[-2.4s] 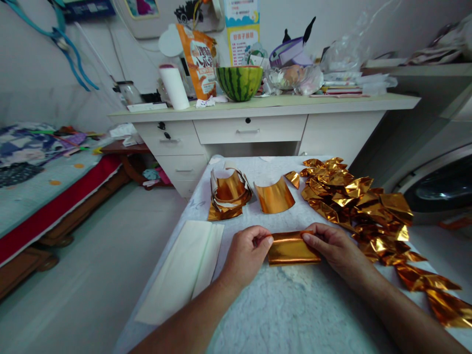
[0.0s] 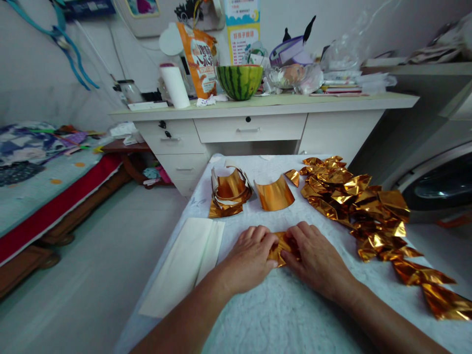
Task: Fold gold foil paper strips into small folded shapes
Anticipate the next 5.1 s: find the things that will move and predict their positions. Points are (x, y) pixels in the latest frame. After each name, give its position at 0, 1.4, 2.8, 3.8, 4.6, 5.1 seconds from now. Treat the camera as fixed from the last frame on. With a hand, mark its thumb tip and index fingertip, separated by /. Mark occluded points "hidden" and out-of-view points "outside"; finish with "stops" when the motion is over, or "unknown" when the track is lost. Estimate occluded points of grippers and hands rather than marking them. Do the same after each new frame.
left hand: (275, 261)/(277, 249) (274, 261)/(280, 250) (268, 262)/(278, 257) (278, 262)/(276, 269) (270, 255)/(271, 261) (266, 253)/(268, 257)
right hand: (285, 249)/(288, 244) (275, 255)/(287, 245) (319, 249)/(306, 231) (286, 261)/(284, 267) (300, 253)/(298, 260) (300, 246)/(301, 255)

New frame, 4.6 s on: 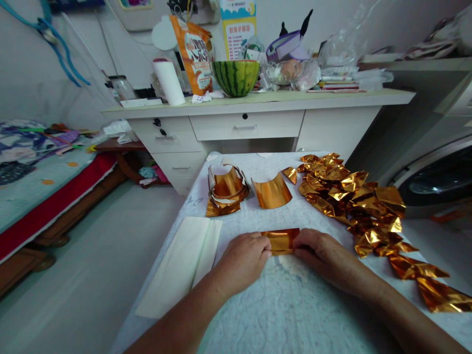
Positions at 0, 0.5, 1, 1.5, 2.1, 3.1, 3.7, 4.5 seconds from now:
left hand: (268, 252)/(269, 259) (264, 251)/(266, 254) (264, 249)/(265, 253) (265, 249)/(266, 251) (263, 247)/(262, 253) (264, 249)/(274, 251) (272, 255)/(278, 259) (262, 249)/(263, 248)
right hand: (298, 250)/(296, 257) (298, 243)/(299, 252) (298, 243)/(298, 250) (297, 243)/(298, 249) (297, 244)/(298, 250) (297, 243)/(301, 243) (298, 250)/(287, 256) (270, 244)/(281, 241)

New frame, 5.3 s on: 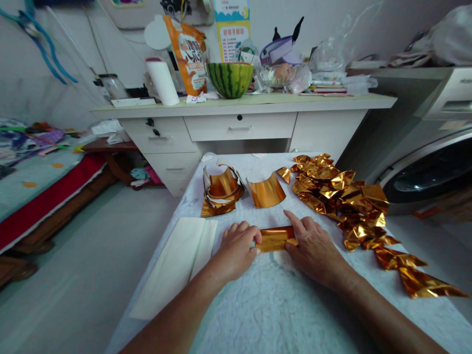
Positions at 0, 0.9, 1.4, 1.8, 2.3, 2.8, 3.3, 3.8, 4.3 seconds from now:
gold foil paper sheet with white backing: (273, 239) (273, 239) (275, 238) (276, 240) (279, 223) (270, 223) (273, 223) (277, 233) (276, 231)
left hand: (254, 250)/(258, 246) (254, 250)/(259, 246) (254, 248)/(259, 235) (257, 247)/(259, 242) (252, 227)/(255, 221) (275, 248)/(278, 236) (263, 240)/(264, 248) (261, 237)/(263, 239) (262, 228)/(257, 219)
right hand: (289, 241)/(284, 212) (299, 238)/(294, 210) (292, 239)/(292, 231) (296, 237)/(295, 239) (297, 227)/(300, 234) (284, 237)/(285, 241) (283, 250)/(269, 241) (293, 227)/(290, 217) (293, 228)/(301, 231)

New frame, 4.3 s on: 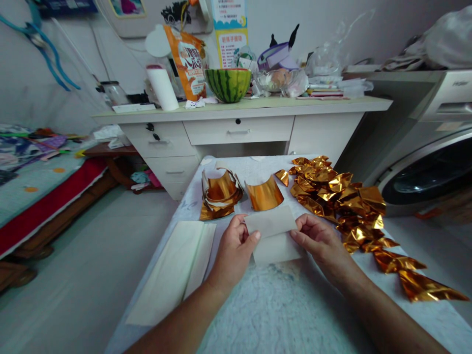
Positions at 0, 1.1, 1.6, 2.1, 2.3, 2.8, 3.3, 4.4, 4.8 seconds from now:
gold foil paper sheet with white backing: (274, 234) (272, 251) (275, 252) (275, 252) (276, 251) (273, 244) (271, 245) stops
left hand: (260, 232)/(255, 222) (253, 251)/(259, 249) (264, 255)/(280, 252) (265, 259)/(283, 251) (265, 261)/(280, 254) (278, 257)/(279, 253) (269, 256)/(268, 259) (259, 253)/(265, 243) (259, 252)/(259, 235)
right hand: (290, 231)/(298, 234) (286, 242)/(283, 244) (294, 245)/(280, 243) (303, 260)/(284, 258) (299, 263)/(288, 264) (287, 249)/(286, 256) (287, 245)/(286, 237) (282, 241)/(286, 241) (283, 241)/(288, 243)

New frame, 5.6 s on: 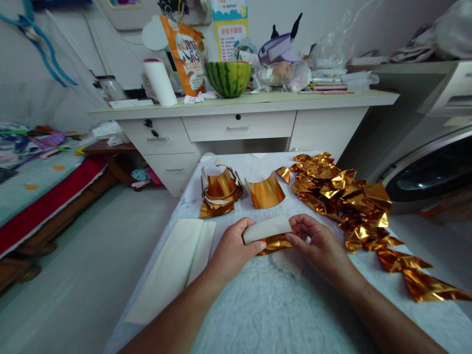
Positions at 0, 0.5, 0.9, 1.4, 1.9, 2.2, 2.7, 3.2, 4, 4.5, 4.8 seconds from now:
left hand: (265, 244)/(259, 235) (266, 235)/(266, 227) (266, 234)/(266, 231) (264, 233)/(266, 232) (265, 233)/(268, 225) (262, 235)/(264, 231) (252, 241)/(253, 226) (255, 241)/(261, 234) (260, 250)/(272, 253) (257, 247)/(263, 251) (255, 250)/(257, 245)
right hand: (286, 235)/(289, 230) (291, 229)/(292, 229) (291, 229)/(294, 230) (291, 228)/(293, 228) (290, 228)/(293, 230) (287, 228)/(291, 230) (287, 235)/(286, 230) (286, 236)/(286, 235) (284, 236)/(278, 243) (274, 242)/(278, 241) (264, 244)/(278, 240)

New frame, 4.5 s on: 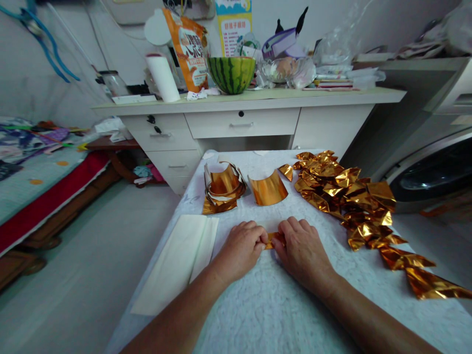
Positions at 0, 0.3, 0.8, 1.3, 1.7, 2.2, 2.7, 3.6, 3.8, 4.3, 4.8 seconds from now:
left hand: (260, 243)/(265, 247) (257, 246)/(259, 242) (255, 247)/(260, 242) (253, 247)/(258, 242) (249, 249)/(258, 242) (256, 257)/(260, 241) (261, 256)/(261, 242) (260, 240)/(255, 247) (248, 232)/(245, 240) (266, 247)/(266, 250) (265, 241)/(261, 244)
right hand: (277, 239)/(280, 237) (266, 240)/(280, 237) (273, 242)/(281, 237) (292, 239)/(286, 231) (297, 238)/(287, 225) (299, 239)/(295, 230) (295, 242)/(292, 237) (290, 240)/(285, 244) (292, 240)/(288, 244) (281, 248)/(279, 252) (281, 250)/(281, 252)

